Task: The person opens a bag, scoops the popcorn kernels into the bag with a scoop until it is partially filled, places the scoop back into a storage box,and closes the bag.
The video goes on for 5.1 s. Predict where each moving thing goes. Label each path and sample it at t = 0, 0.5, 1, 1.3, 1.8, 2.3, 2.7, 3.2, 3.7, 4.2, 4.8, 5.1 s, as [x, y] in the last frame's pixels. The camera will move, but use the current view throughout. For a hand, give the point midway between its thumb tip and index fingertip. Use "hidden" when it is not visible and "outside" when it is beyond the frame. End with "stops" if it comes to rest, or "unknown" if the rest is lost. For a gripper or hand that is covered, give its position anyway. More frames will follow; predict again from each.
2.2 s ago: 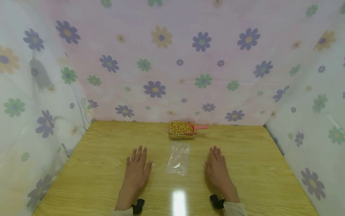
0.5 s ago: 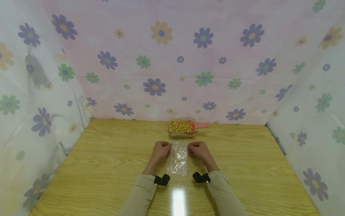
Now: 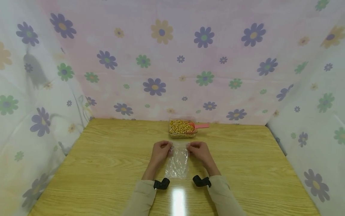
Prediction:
clear plastic zip bag: [178, 160] [180, 161] [179, 161] [178, 160] [176, 157] [174, 155] [175, 146] [173, 143] [170, 139] [170, 137] [173, 142] [174, 142]
left hand: [169, 143] [169, 144] [168, 146] [168, 145] [167, 143] [166, 140] [161, 137] [169, 139] [169, 140] [171, 141] [168, 141] [164, 141]
right hand: [183, 146] [182, 144] [180, 145] [180, 143] [175, 147] [173, 147] [178, 138] [169, 143] [169, 143] [170, 144] [174, 142] [181, 140]

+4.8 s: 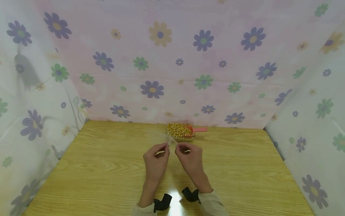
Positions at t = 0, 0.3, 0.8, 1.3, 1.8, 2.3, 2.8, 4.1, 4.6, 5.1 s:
clear plastic zip bag: [170, 146] [171, 146] [173, 146] [173, 154] [172, 156] [174, 155] [173, 154] stops
right hand: [172, 147] [179, 145] [179, 141] [172, 143] [174, 144] [177, 146] [176, 146] [196, 126] [192, 120] [200, 123]

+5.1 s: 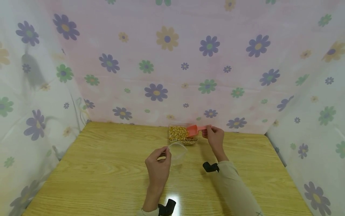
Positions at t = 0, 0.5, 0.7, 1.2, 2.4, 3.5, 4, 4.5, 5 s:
clear plastic zip bag: [177, 155] [177, 155] [178, 155] [178, 156] [178, 158] [179, 161] stops
pink plastic scoop: [195, 130] [194, 134] [193, 134] [193, 134] [195, 146] [192, 151] stops
right hand: [202, 127] [201, 133] [201, 135] [201, 137] [208, 148] [207, 150] [204, 149] stops

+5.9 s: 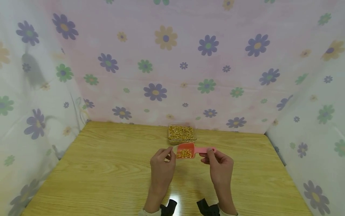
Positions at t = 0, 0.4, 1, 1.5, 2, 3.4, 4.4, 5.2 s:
pink plastic scoop: [190, 151] [189, 149] [190, 149] [197, 143] [201, 135] [193, 134] [192, 135] [192, 131]
right hand: [203, 148] [201, 146] [199, 147] [208, 141] [212, 135] [200, 132] [201, 137] [202, 137]

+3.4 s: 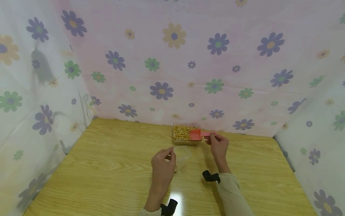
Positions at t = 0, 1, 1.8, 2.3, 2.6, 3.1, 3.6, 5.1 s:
pink plastic scoop: [199, 134] [197, 135] [197, 132] [197, 132] [197, 136] [194, 148] [194, 153] [194, 154]
right hand: [206, 133] [206, 138] [207, 138] [207, 139] [207, 143] [207, 152] [206, 157] [206, 154]

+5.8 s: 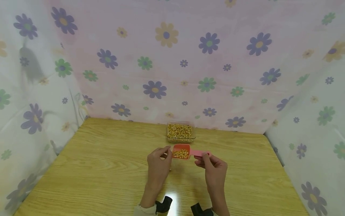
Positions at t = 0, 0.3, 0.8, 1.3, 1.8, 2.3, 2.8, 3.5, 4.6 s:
pink plastic scoop: [187, 152] [187, 152] [187, 153] [188, 153] [188, 152] [197, 139] [194, 129] [187, 129] [186, 132]
right hand: [198, 152] [198, 152] [195, 153] [195, 154] [195, 153] [204, 140] [202, 129] [194, 128] [197, 134]

